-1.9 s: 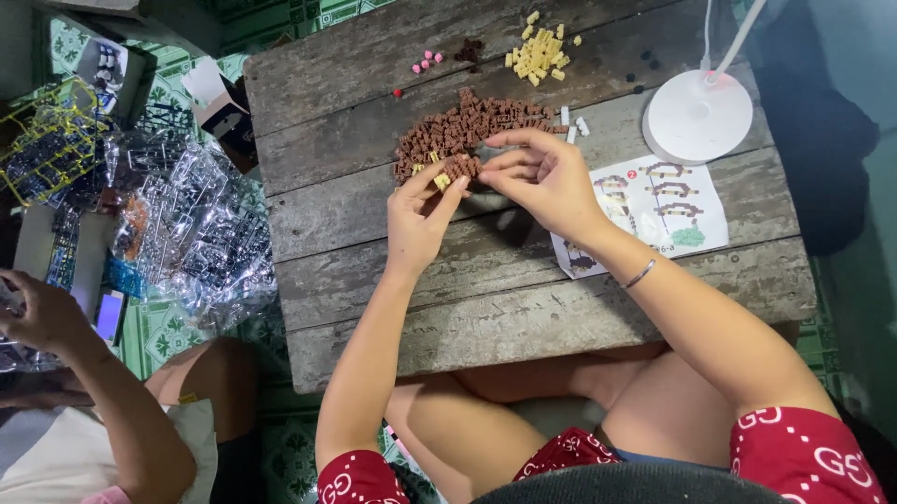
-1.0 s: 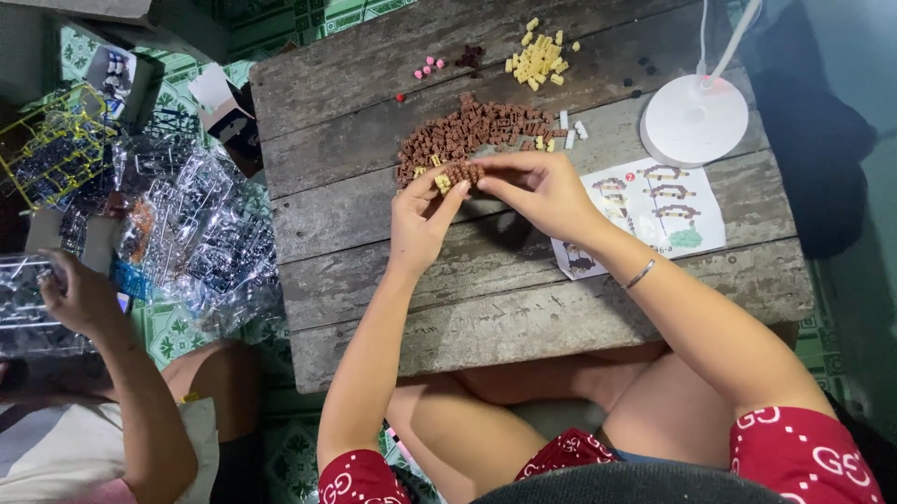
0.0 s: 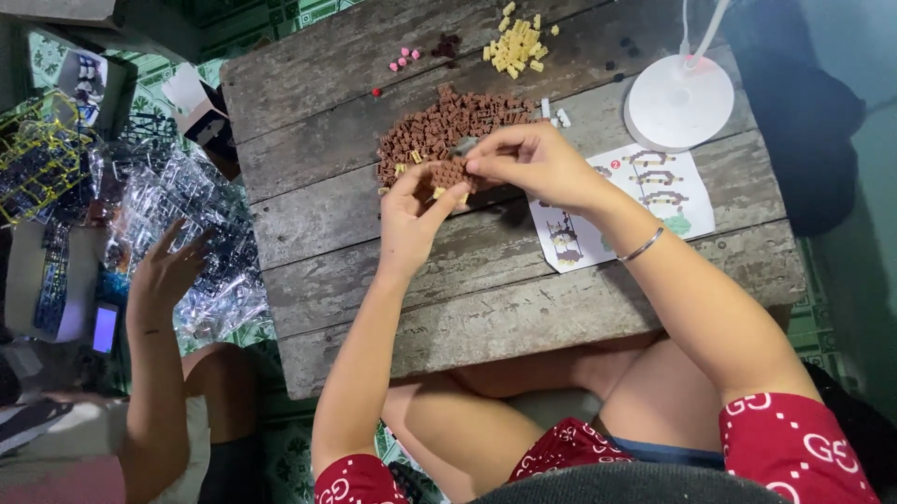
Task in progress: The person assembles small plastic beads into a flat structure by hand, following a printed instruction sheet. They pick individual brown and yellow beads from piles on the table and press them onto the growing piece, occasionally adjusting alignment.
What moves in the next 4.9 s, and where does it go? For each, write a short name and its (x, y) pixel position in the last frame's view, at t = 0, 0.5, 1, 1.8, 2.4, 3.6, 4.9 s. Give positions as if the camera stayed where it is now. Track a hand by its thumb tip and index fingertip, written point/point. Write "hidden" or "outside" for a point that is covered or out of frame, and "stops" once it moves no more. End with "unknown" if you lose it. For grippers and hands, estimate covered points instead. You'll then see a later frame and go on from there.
flat brown and yellow bead assembly: (448, 178) (455, 174) (444, 163) (429, 226) (382, 261) stops
left hand: (461, 189)/(447, 165) (446, 183)/(443, 170) (440, 180)/(429, 153) (466, 223)/(437, 222) (392, 217)/(382, 206) (386, 197)/(383, 185) (473, 209)/(480, 195)
right hand: (473, 169)/(466, 164) (486, 126)/(475, 141) (575, 55)/(540, 48) (553, 71)/(535, 63) (557, 141)/(551, 121) (523, 131)/(513, 119) (497, 188)/(497, 172)

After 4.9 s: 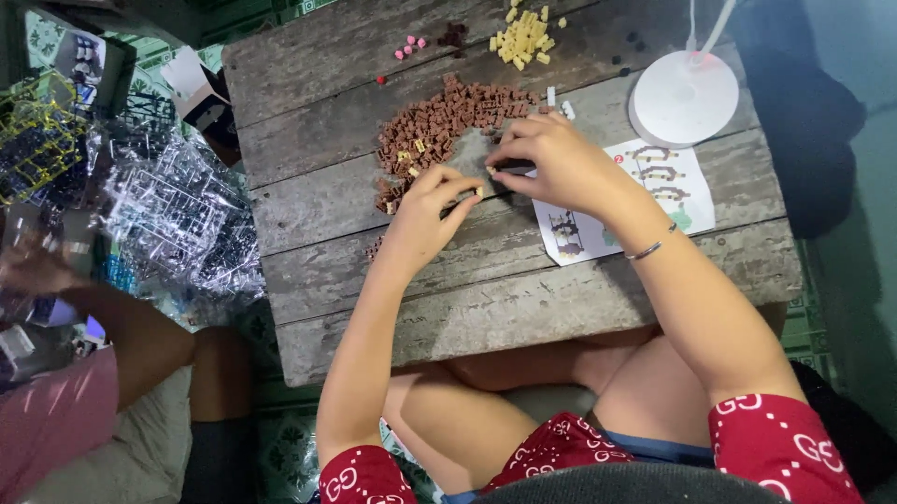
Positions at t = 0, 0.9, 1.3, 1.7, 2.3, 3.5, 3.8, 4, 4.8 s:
right hand: (498, 179)/(498, 164) (490, 192)/(491, 178) (490, 194)/(492, 181) (492, 191)/(492, 178) (492, 191)/(492, 178) (527, 173)/(513, 168) (536, 132)/(531, 112) (530, 134)/(529, 118) (489, 189)/(493, 170)

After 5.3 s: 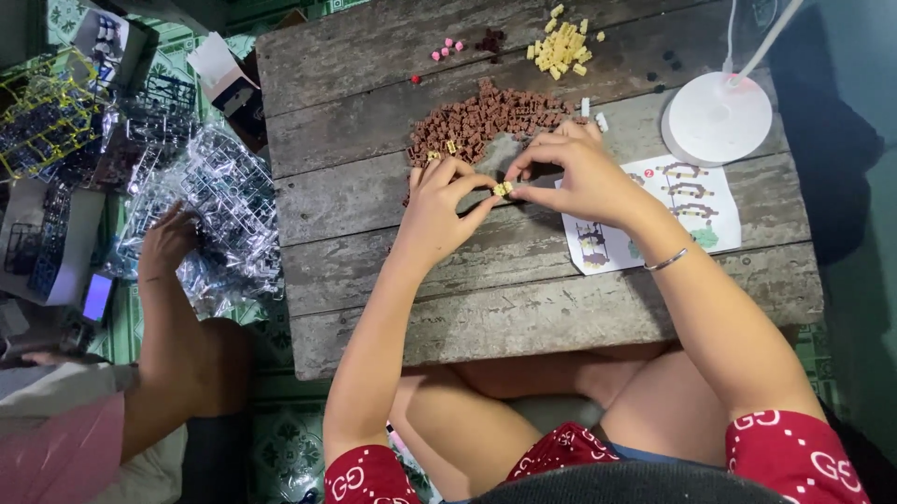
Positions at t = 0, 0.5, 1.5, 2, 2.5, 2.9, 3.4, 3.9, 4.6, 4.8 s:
left hand: (493, 197)/(492, 188) (493, 197)/(493, 189) (449, 158)/(441, 138) (455, 159)/(452, 153) (455, 154)/(452, 149) (457, 160)/(455, 155) (453, 164)/(460, 150) (470, 148)/(468, 136) (465, 147)/(465, 146) (466, 149)/(464, 153)
right hand: (513, 195)/(515, 177) (512, 193)/(514, 176) (510, 197)/(515, 182) (495, 175)/(486, 152) (489, 173)/(476, 156) (492, 166)/(493, 155) (516, 137)/(504, 127) (521, 133)/(510, 123) (515, 142)/(510, 121) (511, 144)/(507, 127)

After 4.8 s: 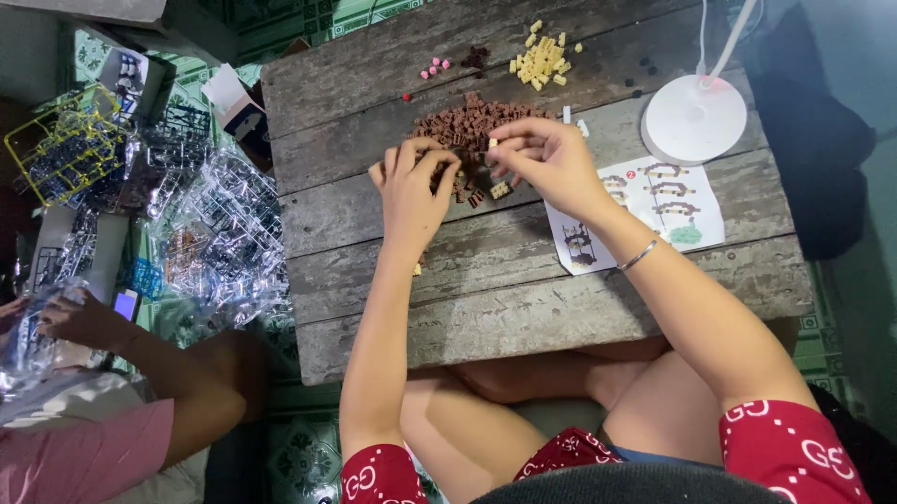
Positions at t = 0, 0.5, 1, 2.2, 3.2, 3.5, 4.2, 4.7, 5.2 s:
small yellow bead: (492, 143) (482, 157) (475, 167) (475, 176) (487, 158) (465, 222) (474, 202) hidden hidden
small yellow bead: (459, 166) (459, 159) (467, 166) (469, 177) (436, 187) (439, 189) (465, 206) stops
left hand: (455, 159)/(454, 163) (452, 161)/(462, 145) (459, 172)/(458, 160) (467, 176)/(463, 168) (434, 196)/(432, 186) (437, 195)/(435, 187) (460, 213)/(460, 206) stops
right hand: (496, 153)/(492, 137) (484, 165)/(482, 146) (481, 177)/(474, 159) (483, 177)/(475, 165) (489, 170)/(484, 149) (472, 235)/(466, 220) (485, 208)/(481, 194) stops

